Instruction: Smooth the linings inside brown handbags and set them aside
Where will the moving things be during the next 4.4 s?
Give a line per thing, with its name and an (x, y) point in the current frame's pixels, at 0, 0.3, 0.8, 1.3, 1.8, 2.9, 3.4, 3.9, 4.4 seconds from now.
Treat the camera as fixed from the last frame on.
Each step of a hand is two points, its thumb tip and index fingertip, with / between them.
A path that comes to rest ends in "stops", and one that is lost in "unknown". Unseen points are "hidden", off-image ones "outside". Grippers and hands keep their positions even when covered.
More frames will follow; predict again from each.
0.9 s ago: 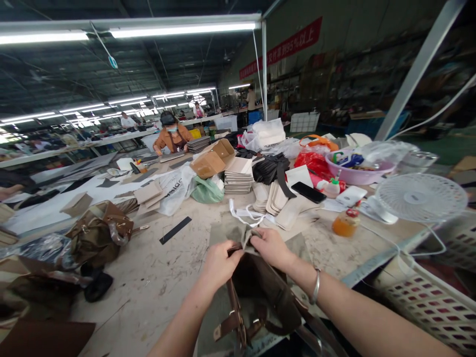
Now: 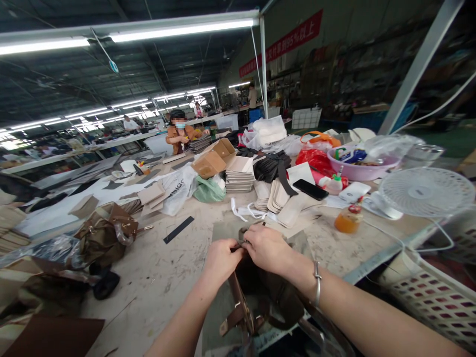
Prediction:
grey-green cloth: (292, 248) (291, 247) (290, 243) (285, 257) (290, 242) (267, 232) (261, 236) (279, 232) (261, 235)
right hand: (245, 244)/(246, 248) (250, 237)/(248, 244) (250, 242)/(250, 245) (259, 233)/(258, 240) (252, 241)/(249, 243) (247, 241)/(249, 245) (256, 229)/(257, 236) (251, 243)/(252, 246) (259, 232)/(261, 238)

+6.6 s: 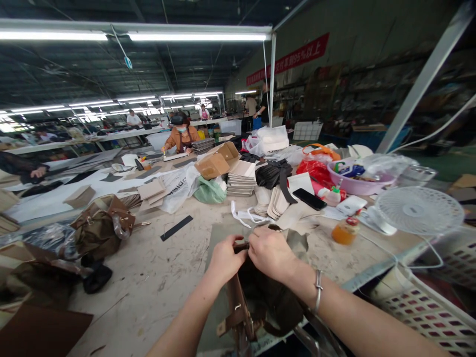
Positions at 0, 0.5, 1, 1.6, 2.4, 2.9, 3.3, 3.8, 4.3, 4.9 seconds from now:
brown handbag: (262, 296) (263, 293) (258, 295) (258, 306) (260, 298) (260, 292) (255, 300) (259, 299) (258, 292) (257, 292)
grey-green cloth: (292, 243) (272, 249) (301, 264) (314, 267) (279, 244) (273, 236) (262, 266) (268, 258) (273, 266) (279, 276)
left hand: (245, 252)/(244, 240) (239, 260)/(238, 235) (236, 248)/(240, 245) (243, 268)/(240, 237) (231, 268)/(226, 249) (229, 263)/(228, 246) (224, 264)/(233, 254) (225, 263)/(233, 259) (226, 264)/(228, 246) (226, 263)/(228, 244)
right hand: (253, 245)/(252, 248) (268, 231)/(263, 236) (302, 234)/(302, 227) (334, 269)/(330, 255) (287, 247)/(281, 235) (278, 229)/(280, 227) (228, 248)/(230, 256) (233, 245)/(233, 250) unknown

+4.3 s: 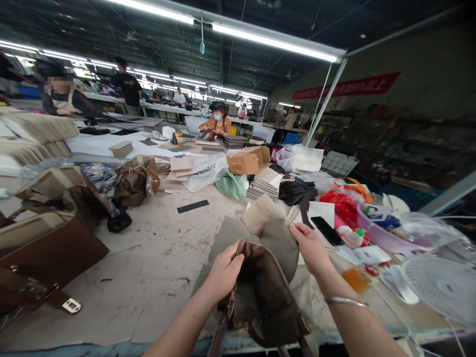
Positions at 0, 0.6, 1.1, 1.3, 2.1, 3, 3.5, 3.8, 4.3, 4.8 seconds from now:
brown handbag: (265, 293) (264, 293) (264, 296) (263, 296) (266, 302) (233, 287) (235, 288) (233, 297) (221, 287) (224, 290)
grey-green cloth: (295, 275) (299, 286) (286, 263) (285, 264) (310, 292) (320, 290) stops
left hand: (242, 255)/(245, 240) (242, 254)/(247, 239) (242, 254)/(250, 241) (242, 255)/(250, 242) (264, 265)/(266, 234) (209, 218)/(209, 210) (191, 258)/(191, 253) unknown

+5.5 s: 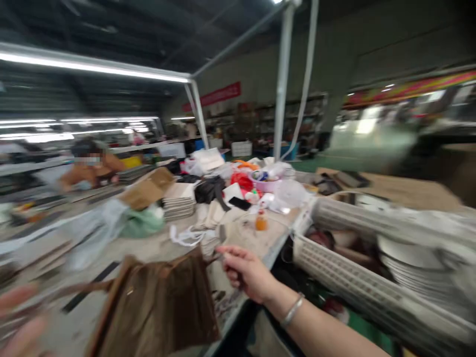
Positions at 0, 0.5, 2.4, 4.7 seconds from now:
brown handbag: (160, 309) (280, 279) hidden hidden
brown handbag: outside outside outside (83, 278)
right hand: (230, 257)/(225, 251) (339, 269)/(321, 246) unknown

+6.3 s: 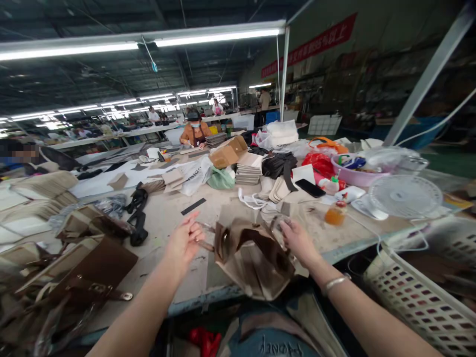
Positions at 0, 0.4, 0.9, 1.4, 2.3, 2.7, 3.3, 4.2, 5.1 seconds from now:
brown handbag: (251, 258) (241, 243) (243, 244) (246, 238) (243, 236) (244, 238) (244, 238) (247, 231) (245, 237)
left hand: (188, 224)/(187, 214) (177, 226)/(173, 206) (195, 237)/(193, 226) (203, 214)/(207, 208) (201, 214)/(204, 207) (202, 215)/(204, 208) (211, 228)/(218, 213) (227, 244)/(226, 239) (217, 238)/(224, 228)
right hand: (291, 219)/(291, 226) (298, 218)/(297, 221) (288, 234)/(291, 235) unknown

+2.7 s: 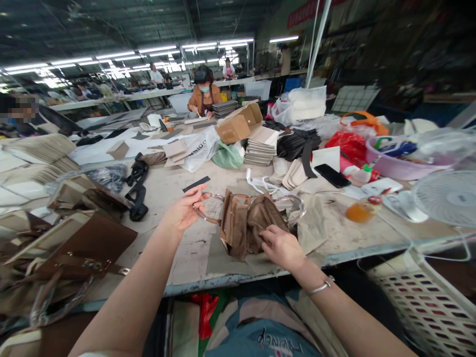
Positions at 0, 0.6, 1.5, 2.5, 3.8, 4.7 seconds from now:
brown handbag: (251, 225) (250, 224) (255, 217) (251, 222) (229, 243) (234, 252)
left hand: (203, 195)/(206, 187) (213, 212)/(222, 195) (230, 228)/(230, 222) (220, 221)/(229, 210) (192, 247)/(187, 236) (211, 251)/(206, 232)
right hand: (266, 240)/(260, 238) (276, 214)/(264, 211) (278, 200)/(278, 213) (249, 190)/(254, 191) (240, 229)/(239, 224) (224, 221)/(227, 224)

